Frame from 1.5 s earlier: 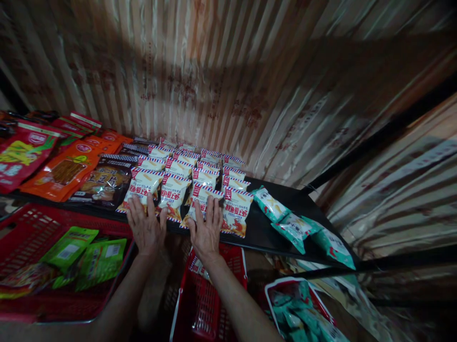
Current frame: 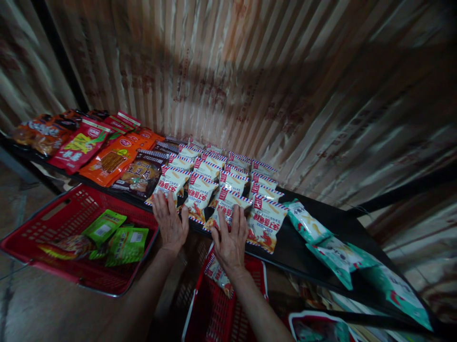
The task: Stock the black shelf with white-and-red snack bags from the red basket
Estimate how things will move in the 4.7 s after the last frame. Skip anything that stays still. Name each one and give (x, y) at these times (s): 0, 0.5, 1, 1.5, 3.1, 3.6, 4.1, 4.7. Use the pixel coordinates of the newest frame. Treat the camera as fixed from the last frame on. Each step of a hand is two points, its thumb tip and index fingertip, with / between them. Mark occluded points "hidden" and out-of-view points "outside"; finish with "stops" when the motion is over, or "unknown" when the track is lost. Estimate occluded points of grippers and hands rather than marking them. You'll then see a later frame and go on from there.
white-and-red snack bag: (218, 275) (218, 275) (218, 275) (218, 275) (218, 275) (226, 290) (232, 290) (223, 313)
left hand: (185, 209)/(170, 192) (188, 213)/(178, 196) (221, 260)/(232, 254) (246, 281)/(250, 282) unknown
right hand: (215, 227)/(220, 209) (216, 236)/(219, 216) (227, 337)/(216, 300) outside/(240, 333) unknown

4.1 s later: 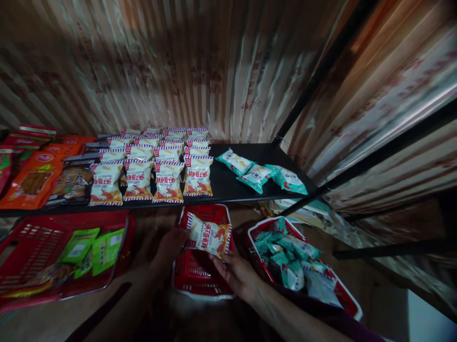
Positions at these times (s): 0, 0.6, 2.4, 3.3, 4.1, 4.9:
white-and-red snack bag: (209, 236) (206, 253) (200, 245) (200, 254) (198, 252) (197, 265)
right hand: (219, 253)/(220, 248) (211, 281)/(215, 276) (227, 245)/(227, 246) (209, 282)/(212, 278) (202, 286)/(204, 282) (211, 267)/(213, 266)

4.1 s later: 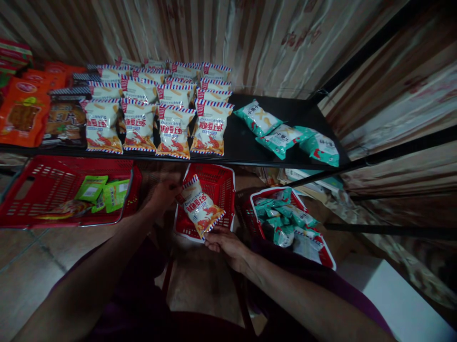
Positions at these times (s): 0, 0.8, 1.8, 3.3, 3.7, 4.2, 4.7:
white-and-red snack bag: (200, 207) (199, 216) (204, 207) (215, 203) (199, 203) (201, 200) (209, 198)
left hand: (182, 189)/(180, 191) (193, 187)/(192, 187) (193, 179)/(192, 183) (192, 184)/(189, 185) (196, 179)/(196, 188) (192, 181)/(192, 181) (194, 182)/(195, 182)
right hand: (203, 236)/(205, 233) (214, 222)/(215, 222) (218, 214)/(222, 216) (216, 213)/(221, 217) (214, 223)/(206, 225) (218, 221)/(212, 216) (216, 214)/(220, 214)

